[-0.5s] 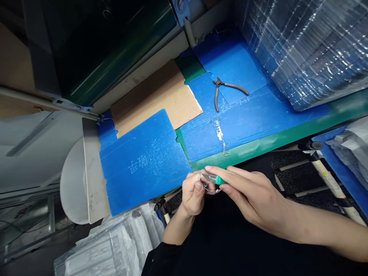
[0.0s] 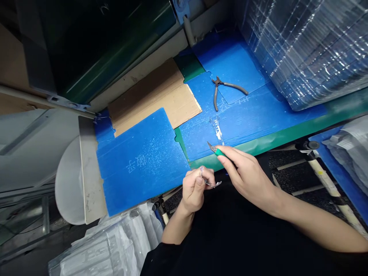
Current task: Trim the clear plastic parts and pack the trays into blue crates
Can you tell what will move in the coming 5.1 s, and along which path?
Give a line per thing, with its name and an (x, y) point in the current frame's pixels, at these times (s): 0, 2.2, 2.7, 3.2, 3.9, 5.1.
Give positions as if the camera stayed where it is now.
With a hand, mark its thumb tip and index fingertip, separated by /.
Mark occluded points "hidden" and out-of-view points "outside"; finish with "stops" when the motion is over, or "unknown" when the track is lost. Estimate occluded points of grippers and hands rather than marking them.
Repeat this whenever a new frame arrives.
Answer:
green utility knife: (218, 152) hidden hidden (245, 91) (232, 121) (218, 170)
clear forked plastic part: (218, 132) (218, 132) (218, 132) (218, 132) (191, 135) (176, 174)
left hand: (198, 178)/(212, 186) outside unknown

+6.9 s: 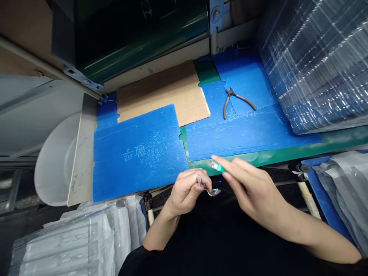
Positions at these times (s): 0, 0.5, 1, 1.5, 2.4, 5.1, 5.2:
green utility knife: (219, 167) (233, 161) (246, 155) (236, 161) (227, 178) hidden (335, 188)
clear forked plastic part: (206, 185) (186, 156) (201, 151) (196, 163) (187, 167) hidden hidden
left hand: (203, 187)/(210, 193) (173, 150)/(174, 138) (170, 156)/(154, 138) (207, 168)/(210, 167) (209, 177)/(204, 174) (233, 168)/(237, 170) (213, 154)/(217, 155)
right hand: (227, 173)/(212, 157) (213, 165)/(215, 161) (230, 152)/(229, 154) (229, 167)/(226, 151) (233, 182)/(228, 174) unknown

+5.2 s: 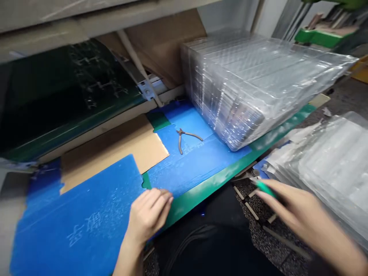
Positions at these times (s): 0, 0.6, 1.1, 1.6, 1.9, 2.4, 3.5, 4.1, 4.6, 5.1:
green utility knife: (263, 187) (199, 124) stops
grey-handled cutting pliers: (183, 136) (181, 137) (192, 158) (184, 247) (185, 242) (187, 237) (193, 233) (199, 214) (199, 205) (207, 215)
clear forked plastic part: hidden (89, 91) (79, 140) (161, 220) (166, 217) (168, 213) (175, 212) (182, 198) (183, 191) (171, 184)
clear forked plastic part: hidden (119, 85) (115, 113) (192, 198) (197, 197) (196, 192) (207, 194) (210, 182) (207, 176) (201, 170)
clear zigzag plastic runner: hidden (103, 87) (99, 126) (176, 212) (180, 210) (182, 206) (191, 205) (197, 190) (196, 183) (191, 176)
left hand: (168, 196)/(172, 196) (88, 89)/(83, 95) (84, 141)/(89, 153) (147, 236)/(156, 241) (152, 229)/(161, 237) (156, 222)/(163, 230) (168, 217)/(173, 227) (180, 196)/(183, 207) (184, 186)/(185, 199) (171, 166)/(166, 166)
right hand: (233, 175)/(230, 171) (182, 137)/(187, 127) (185, 166)/(191, 165) (174, 273)/(180, 265) (175, 264)/(182, 262) (179, 257)/(186, 254) (190, 252)/(193, 254) (197, 227)/(200, 231) (197, 215)/(201, 219) (206, 228)/(211, 229)

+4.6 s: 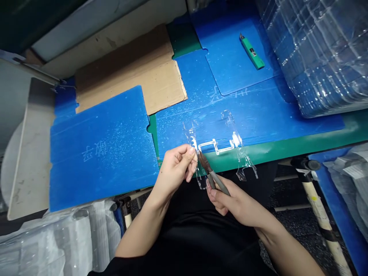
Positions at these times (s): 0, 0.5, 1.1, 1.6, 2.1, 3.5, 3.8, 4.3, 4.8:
grey-handled cutting pliers: (212, 176) (220, 193) (222, 194) (201, 194) (206, 190) (250, 172) (256, 175) (238, 113) (223, 61)
clear forked plastic part: (195, 152) (182, 138) (176, 138) stops
clear forked plastic part: (237, 144) (229, 132) (199, 102) (180, 162) (186, 161) (213, 134) (207, 139) stops
clear zigzag plastic runner: (217, 148) (211, 136) (219, 123) (207, 163) (213, 164) (220, 117) (232, 117) (204, 106) hidden
left hand: (197, 146)/(195, 163) (186, 111)/(180, 111) (201, 134)/(183, 137) (184, 174)/(178, 179) (193, 174)/(183, 180) (212, 130)/(197, 136) (226, 117)/(219, 108) (192, 99)/(195, 102) (142, 135)/(138, 139)
right hand: (206, 189)/(210, 194) (215, 211)/(220, 211) (212, 212)/(214, 211) (192, 211)/(198, 210) (198, 207)/(203, 207) (248, 188)/(243, 190) (249, 193)/(245, 193) unknown

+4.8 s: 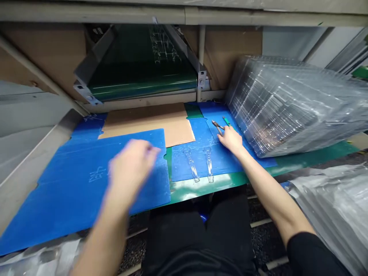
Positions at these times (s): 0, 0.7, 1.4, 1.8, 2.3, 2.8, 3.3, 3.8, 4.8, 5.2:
green utility knife: (227, 122) (235, 130) (211, 198) (204, 200) (207, 198) (214, 182) (204, 200) (203, 205) (213, 189) (219, 195)
clear forked plastic part: (209, 163) (189, 152) (172, 189) (174, 192) (175, 191) (198, 204) (195, 199) (195, 205) (188, 192) (182, 180)
left hand: (176, 157)/(169, 160) (198, 158)/(198, 155) (183, 194)/(186, 192) (187, 196)/(190, 192) (190, 195)/(192, 193) (196, 204)/(201, 200) (187, 196)/(193, 200) (188, 201)/(193, 204) (184, 189)/(187, 190) (177, 175)/(170, 169)
right hand: (218, 137)/(222, 133) (227, 128)/(228, 131) (210, 201)/(201, 192) (205, 203)/(196, 190) (209, 199)/(201, 188) (212, 186)/(206, 175) (207, 202)/(199, 189) (208, 208)/(198, 192) (211, 192)/(207, 188) (206, 193)/(205, 196)

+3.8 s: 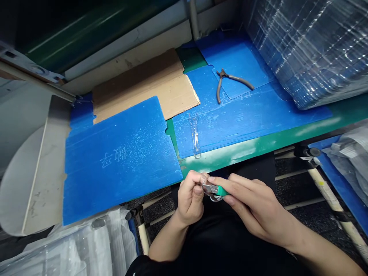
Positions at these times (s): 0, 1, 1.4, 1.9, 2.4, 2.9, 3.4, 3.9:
green utility knife: (218, 190) (231, 166) (239, 174) (252, 171) (233, 174) (224, 186) (223, 186) (224, 183)
clear forked plastic part: (208, 189) (194, 180) (185, 163) (201, 163) (187, 172) (176, 172) stops
left hand: (197, 188)/(206, 188) (187, 180)/(192, 179) (175, 159)/(162, 153) (186, 172)/(149, 162) (203, 179)/(205, 178) (200, 180)/(197, 176) (199, 182)/(195, 178) (200, 183)/(196, 182)
right hand: (226, 196)/(208, 178) (228, 173)/(222, 167) (221, 176)/(221, 176) (227, 171)/(228, 173) (226, 182)/(221, 168) (228, 193)/(218, 178) (227, 192)/(218, 179) (228, 189)/(220, 177)

